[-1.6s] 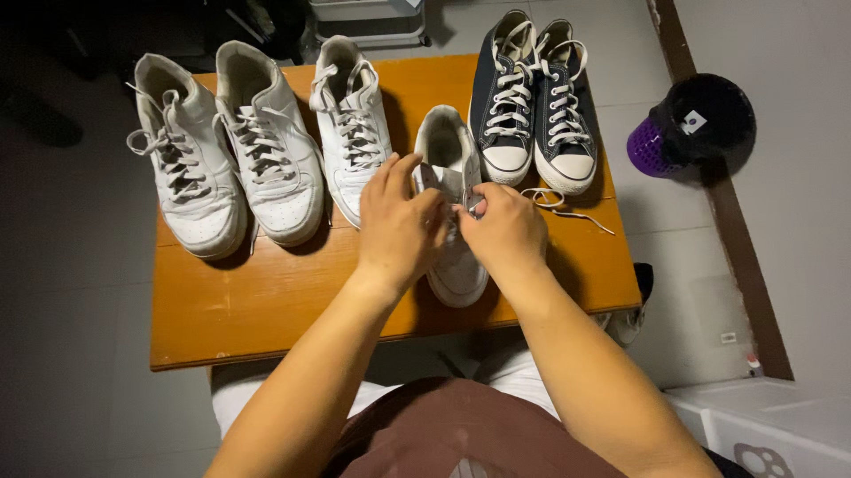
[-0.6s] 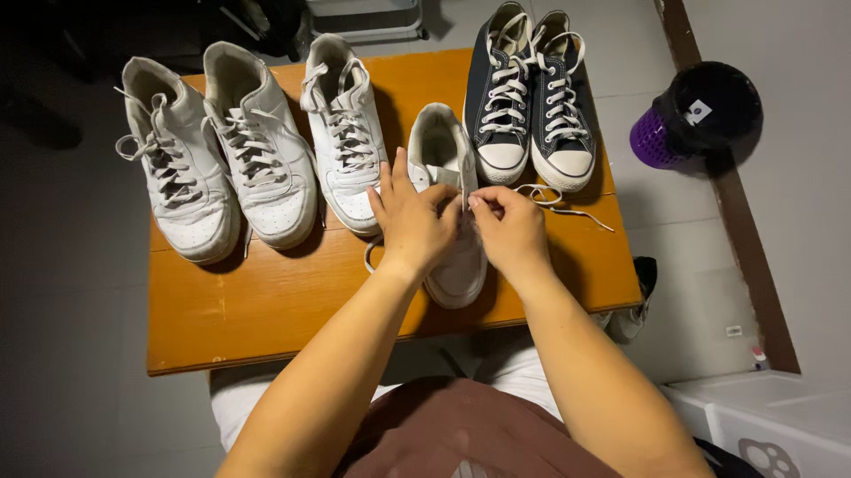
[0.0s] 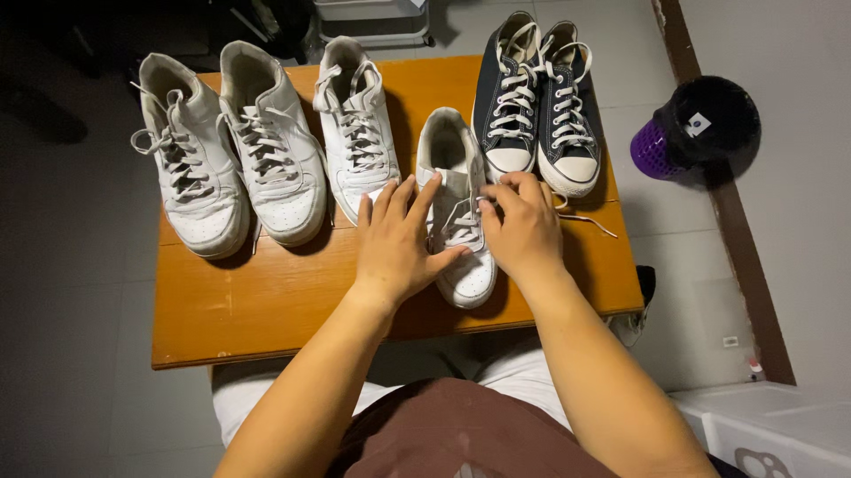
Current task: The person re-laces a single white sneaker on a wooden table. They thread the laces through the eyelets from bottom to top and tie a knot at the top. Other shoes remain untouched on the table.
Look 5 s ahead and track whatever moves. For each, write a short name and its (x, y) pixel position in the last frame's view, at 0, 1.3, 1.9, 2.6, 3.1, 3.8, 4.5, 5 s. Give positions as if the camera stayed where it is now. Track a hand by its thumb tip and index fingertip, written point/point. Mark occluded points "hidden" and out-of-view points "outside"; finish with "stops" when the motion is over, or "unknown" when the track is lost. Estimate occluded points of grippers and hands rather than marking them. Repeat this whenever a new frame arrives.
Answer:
white shoelace: (467, 212) (471, 208) (466, 212) (470, 210) (501, 208) (494, 246) (488, 252) (460, 229)
left hand: (461, 253)/(436, 175) (447, 259)/(477, 236) (467, 308)/(476, 281) (465, 306)/(474, 281) (463, 306)/(473, 281) (442, 280)/(453, 264) (447, 290)/(456, 269) (436, 223)/(428, 210)
right hand: (483, 207)/(487, 194) (490, 200)/(497, 198) (485, 206)/(488, 195) (486, 213)/(486, 202) (551, 186)/(544, 202) (547, 214)/(543, 243) (502, 184)/(495, 174) (454, 200)/(458, 197)

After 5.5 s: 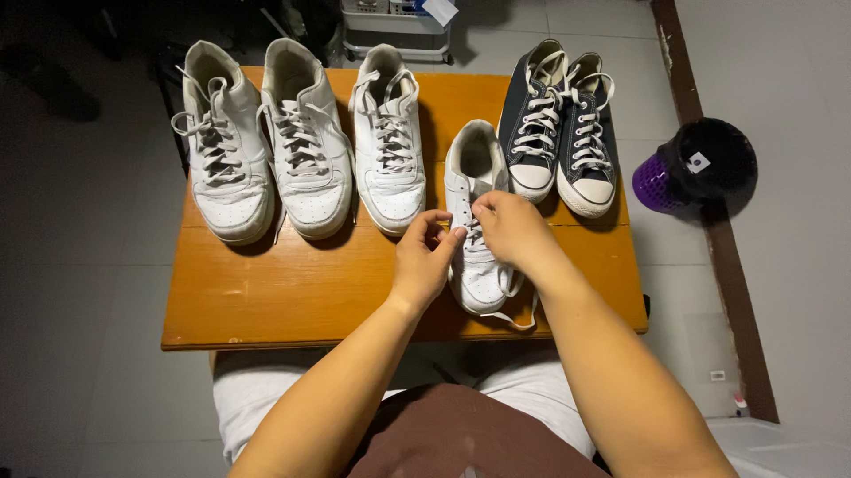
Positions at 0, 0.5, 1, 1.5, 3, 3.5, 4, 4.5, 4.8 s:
white shoelace: (481, 236) (479, 238) (470, 234) (458, 217) (454, 219) (457, 222) (447, 212) stops
left hand: (461, 232)/(451, 218) (460, 234)/(451, 209) (460, 225)/(454, 214) (390, 201)/(393, 199) (429, 209)/(432, 211) (436, 211)/(436, 212) (418, 205)/(420, 203) (440, 207)/(436, 204) (452, 208)/(444, 205)
right hand: (473, 204)/(475, 205) (475, 209)/(471, 221) (469, 209)/(464, 220) (479, 236)/(481, 217) (473, 228)/(487, 194) (466, 261)/(501, 203) stops

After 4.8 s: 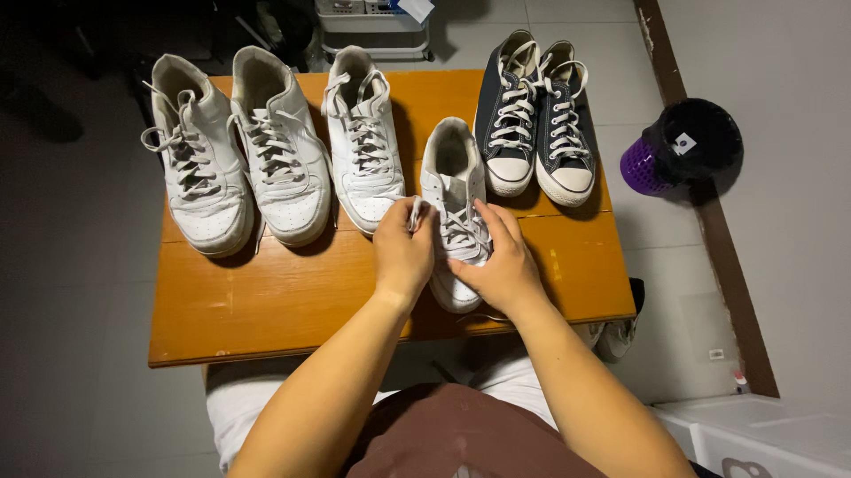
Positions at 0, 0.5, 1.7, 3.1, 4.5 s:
white shoelace: (425, 216) (424, 215) (401, 213) (440, 230) (466, 204)
left hand: (431, 208)/(424, 205) (429, 204)/(423, 205) (337, 159)/(342, 170) (404, 229)/(411, 216) (456, 198)/(452, 192)
right hand: (453, 263)/(480, 202) (452, 262)/(478, 202) (447, 263)/(480, 201) (465, 235)/(458, 235) (474, 201)/(482, 192)

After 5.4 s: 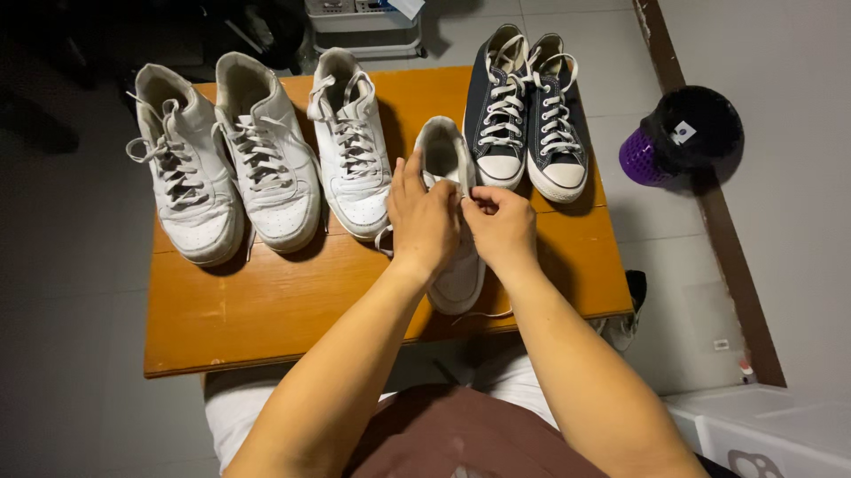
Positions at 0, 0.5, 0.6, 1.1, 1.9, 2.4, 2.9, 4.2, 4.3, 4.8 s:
white sneaker: (449, 215) (450, 215) (450, 215) (454, 218) (449, 213) (445, 217) (447, 220) (441, 222) (440, 222) (434, 224)
white shoelace: (460, 202) (461, 201) (462, 203) (495, 195) (485, 196) (475, 201) (477, 202) (470, 212) (470, 211) (453, 238)
left hand: (453, 198)/(449, 192) (455, 201)/(453, 191) (456, 201)/(452, 192) (460, 208)/(453, 196) (457, 208)/(452, 188) (455, 268)/(402, 205) (456, 269)/(406, 209) (451, 268)/(406, 210) (451, 268)/(407, 210) (443, 247)/(442, 233)
right hand: (466, 200)/(474, 194) (470, 197)/(471, 193) (473, 196)/(473, 196) (554, 180)/(551, 183) (517, 186)/(521, 183) (500, 191)/(505, 191) (507, 187)/(512, 186) (490, 211)/(491, 216) (488, 209)/(488, 226) (466, 240)/(462, 251)

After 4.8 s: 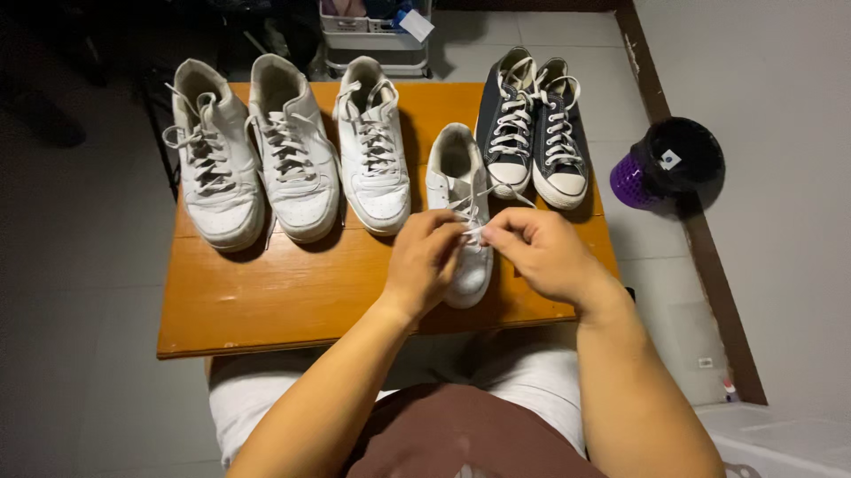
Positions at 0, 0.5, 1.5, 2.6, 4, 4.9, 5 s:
left hand: (461, 241)/(462, 227) (444, 255)/(456, 233) (460, 253)/(459, 237) (459, 246)/(458, 229) (451, 210)/(452, 203) (447, 240)/(435, 211) (447, 241)/(435, 211)
right hand: (487, 232)/(482, 244) (489, 229)/(484, 243) (472, 233)/(478, 248) (482, 216)/(491, 206) (461, 213)/(455, 215) (462, 206)/(464, 205) (463, 205)/(463, 203)

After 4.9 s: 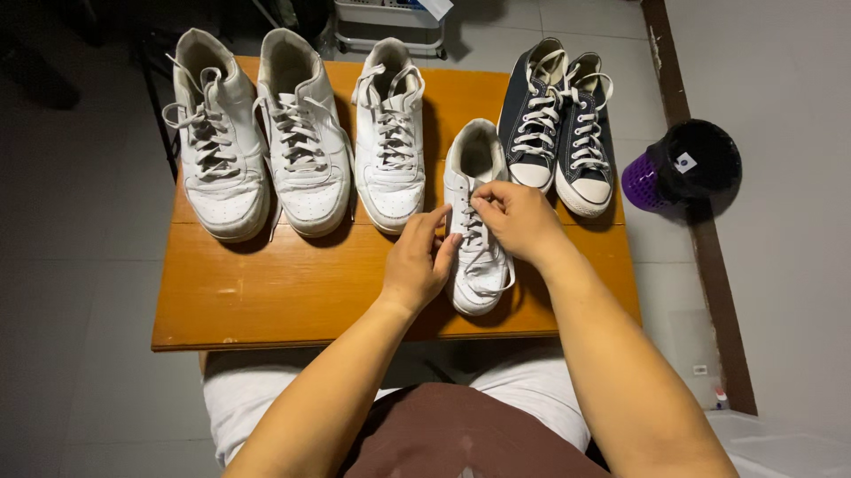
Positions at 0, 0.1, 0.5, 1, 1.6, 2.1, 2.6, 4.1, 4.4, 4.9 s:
white shoelace: (476, 226) (478, 226) (478, 227) (477, 226) (467, 219) (466, 216) (465, 217) (463, 212) (464, 212) (471, 222)
left hand: (459, 238)/(449, 207) (459, 239)/(449, 207) (459, 234)/(452, 196) (459, 234)/(452, 195) (452, 202)/(458, 177) (449, 202)/(446, 188) (446, 200)/(443, 186) (448, 189)/(448, 182) (450, 187)/(449, 178) (462, 220)/(446, 180)

